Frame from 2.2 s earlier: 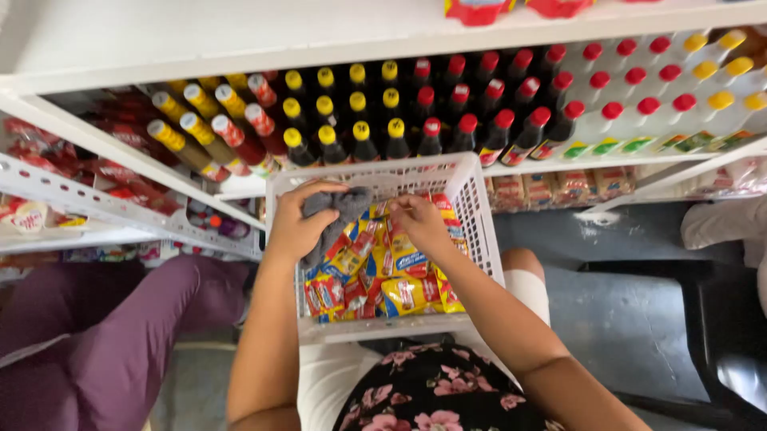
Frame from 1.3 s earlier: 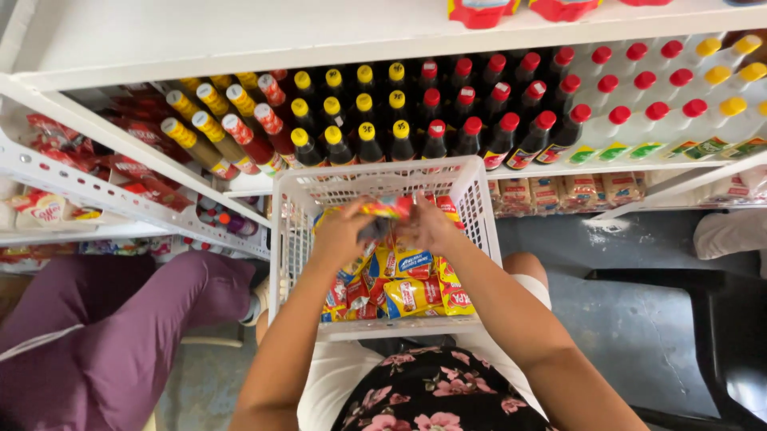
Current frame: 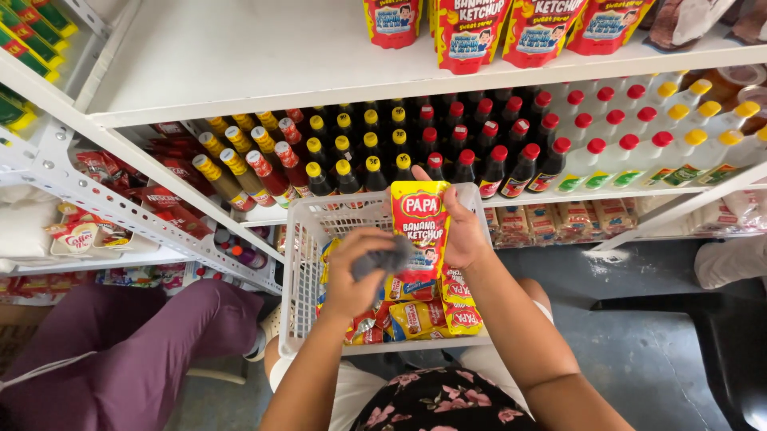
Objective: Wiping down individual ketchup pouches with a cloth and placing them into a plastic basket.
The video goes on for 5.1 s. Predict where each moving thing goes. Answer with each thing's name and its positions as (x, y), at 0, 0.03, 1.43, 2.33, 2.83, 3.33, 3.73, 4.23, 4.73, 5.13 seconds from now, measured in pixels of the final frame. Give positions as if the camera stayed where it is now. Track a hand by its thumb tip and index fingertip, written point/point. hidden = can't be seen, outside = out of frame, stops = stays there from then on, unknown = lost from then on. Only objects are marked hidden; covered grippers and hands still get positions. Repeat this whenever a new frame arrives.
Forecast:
gray cloth: (383, 257) (374, 254) (361, 234) (382, 245) (367, 252) (405, 251) (415, 259) (423, 198) (401, 244) (417, 249)
red and yellow banana ketchup pouch: (419, 230) (419, 229) (405, 208) (425, 191) (422, 204) (418, 197) (416, 194) (418, 229) (431, 186) (423, 184)
left hand: (384, 269)/(395, 248) (377, 269)/(387, 246) (367, 231)/(369, 211) (396, 234)/(383, 231) (379, 250)/(376, 233) (412, 250)/(412, 234) (417, 256)/(421, 236) (415, 222)/(429, 200) (402, 261)/(414, 244) (422, 257)/(435, 232)
right hand: (453, 184)/(412, 168) (454, 181)/(411, 168) (418, 185)/(404, 187) (462, 180)/(432, 167) (443, 183)/(426, 183) (431, 168)/(435, 162) (430, 186)/(411, 181) (457, 178)/(411, 186) (471, 165)/(426, 154) (443, 167)/(448, 143)

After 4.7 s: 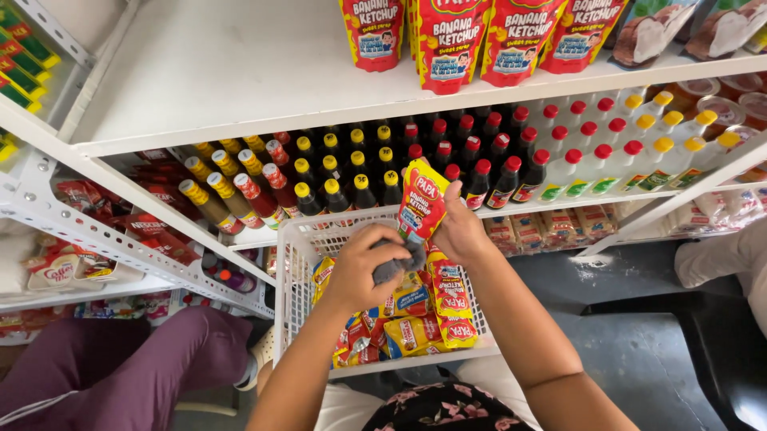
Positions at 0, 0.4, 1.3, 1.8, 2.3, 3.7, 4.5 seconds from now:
gray cloth: (395, 262) (411, 266) (373, 249) (356, 237) (338, 95) (328, 53) (345, 287)
red and yellow banana ketchup pouch: (421, 204) (413, 202) (400, 210) (393, 198) (369, 50) (376, 13) hidden
left hand: (397, 279)/(408, 261) (416, 274)/(428, 248) (375, 252)/(386, 231) (360, 229)/(367, 210) (339, 84)/(342, 62) (330, 34)/(330, 15) (347, 275)/(345, 268)
right hand: (459, 181)/(414, 172) (432, 184)/(435, 161) (415, 187)/(403, 185) (422, 164)/(400, 176) (419, 75)/(420, 54) (425, 146)/(417, 137) (404, 248)/(404, 246)

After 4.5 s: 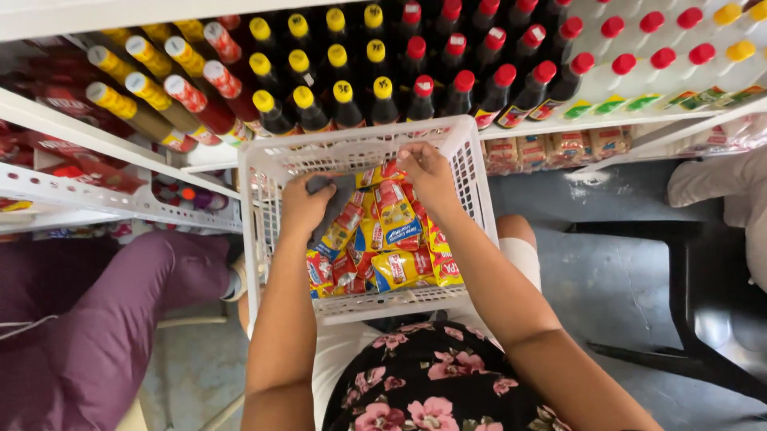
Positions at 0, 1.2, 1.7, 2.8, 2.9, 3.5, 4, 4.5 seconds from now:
gray cloth: (330, 198) (361, 225) (376, 211) (399, 197) (381, 191) (354, 194) (414, 147) (406, 174)
red and yellow banana ketchup pouch: hidden (369, 171) (410, 159) (407, 145) (407, 146) (396, 179) (399, 179) (390, 156)
left hand: (332, 184)/(330, 175) (356, 232)/(371, 211) (380, 209)/(388, 186) (389, 207)/(407, 195) (378, 203)/(390, 189) (357, 181)/(378, 164) (415, 182)/(440, 155) (411, 204)/(423, 188)
right hand: (402, 155)/(401, 153) (412, 142)/(359, 171) (453, 123)/(393, 113) (430, 127)/(400, 100) (427, 126)/(408, 98) (413, 165)/(386, 151) (441, 119)/(392, 92) (440, 114)/(380, 93)

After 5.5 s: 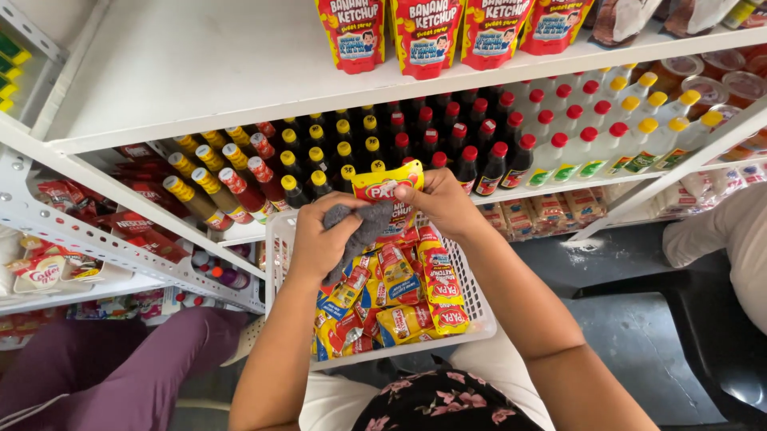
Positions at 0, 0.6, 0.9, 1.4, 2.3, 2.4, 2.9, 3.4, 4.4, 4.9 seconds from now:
gray cloth: (360, 229) (368, 185) (319, 51) (337, 18) (403, 253) (410, 260) (432, 292) (391, 273) (401, 220) (370, 239)
red and yellow banana ketchup pouch: (389, 200) (392, 162) (355, 26) (371, 8) (375, 39) stops
red and yellow banana ketchup pouch: (439, 272) (439, 272) (439, 272) (439, 272) (439, 272) (439, 272) (438, 293) (409, 269) (397, 224) (405, 218)
left hand: (357, 219)/(366, 209) (363, 177)/(371, 161) (316, 34)/(324, 16) outside (407, 247)/(413, 228) (412, 260)/(418, 240) (451, 266)/(448, 249) (389, 267)/(386, 256) (397, 240)/(409, 213) (370, 258)/(379, 235)
right hand: (400, 190)/(392, 194) (404, 157)/(402, 153) (434, 112)/(428, 99) (442, 119)/(432, 121) (421, 220)/(418, 220) (419, 227)/(418, 227) (411, 234)/(412, 229) (433, 215)/(435, 209) (421, 215)/(399, 212) (433, 196)/(401, 203)

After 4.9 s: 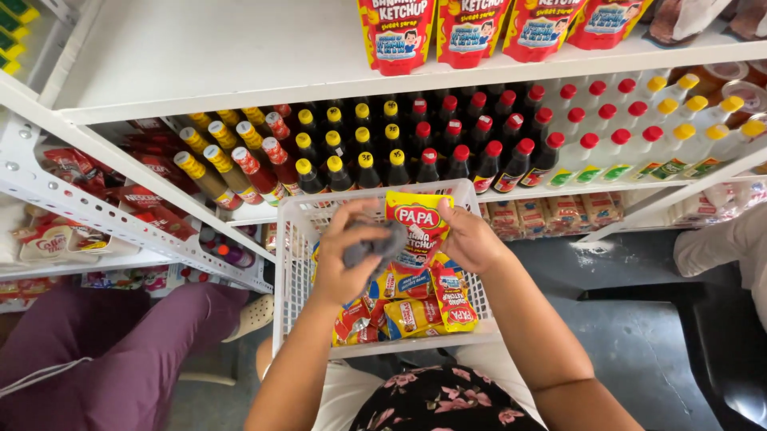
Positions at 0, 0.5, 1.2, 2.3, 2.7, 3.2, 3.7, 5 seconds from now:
gray cloth: (375, 243) (376, 229) (374, 239) (392, 231) (390, 231) (370, 237) (362, 214) outside
red and yellow banana ketchup pouch: (416, 231) (414, 215) (422, 205) (419, 175) (419, 173) (439, 164) (410, 206) outside
left hand: (375, 263)/(385, 240) (380, 216)/(387, 202) (381, 219)/(393, 209) (409, 222)/(388, 202) (409, 224)/(386, 202) (391, 230)/(375, 214) (371, 188)/(356, 197) outside
right hand: (445, 199)/(410, 203) (428, 206)/(419, 223) (426, 187)/(411, 193) (441, 159)/(414, 159) (440, 155)/(415, 157) (455, 150)/(433, 153) (413, 193)/(405, 201) (293, 83)/(290, 4)

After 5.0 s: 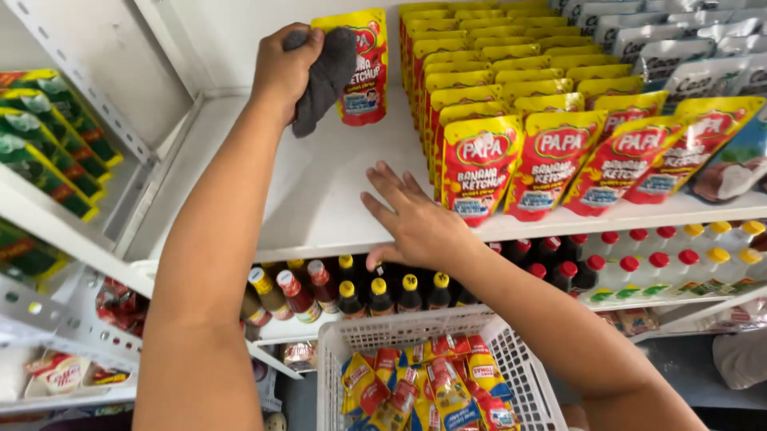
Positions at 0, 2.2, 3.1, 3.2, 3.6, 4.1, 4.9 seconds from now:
gray cloth: (324, 74) (386, 178) (451, 372) (455, 386) outside (461, 430) (489, 389)
red and yellow banana ketchup pouch: (494, 413) (494, 413) outside outside outside (474, 351) (455, 406)
left hand: (321, 32)/(322, 44) (383, 134)/(368, 140) outside/(505, 429) outside/(506, 425) (470, 413)/(460, 402) (445, 398)/(449, 399) (485, 415)/(502, 387)
right hand: (368, 267)/(367, 195) (379, 288)/(382, 255) (475, 376)/(473, 365) (477, 376)/(475, 366) (514, 363)/(513, 360) (524, 375)/(489, 348) (490, 384)/(462, 380)

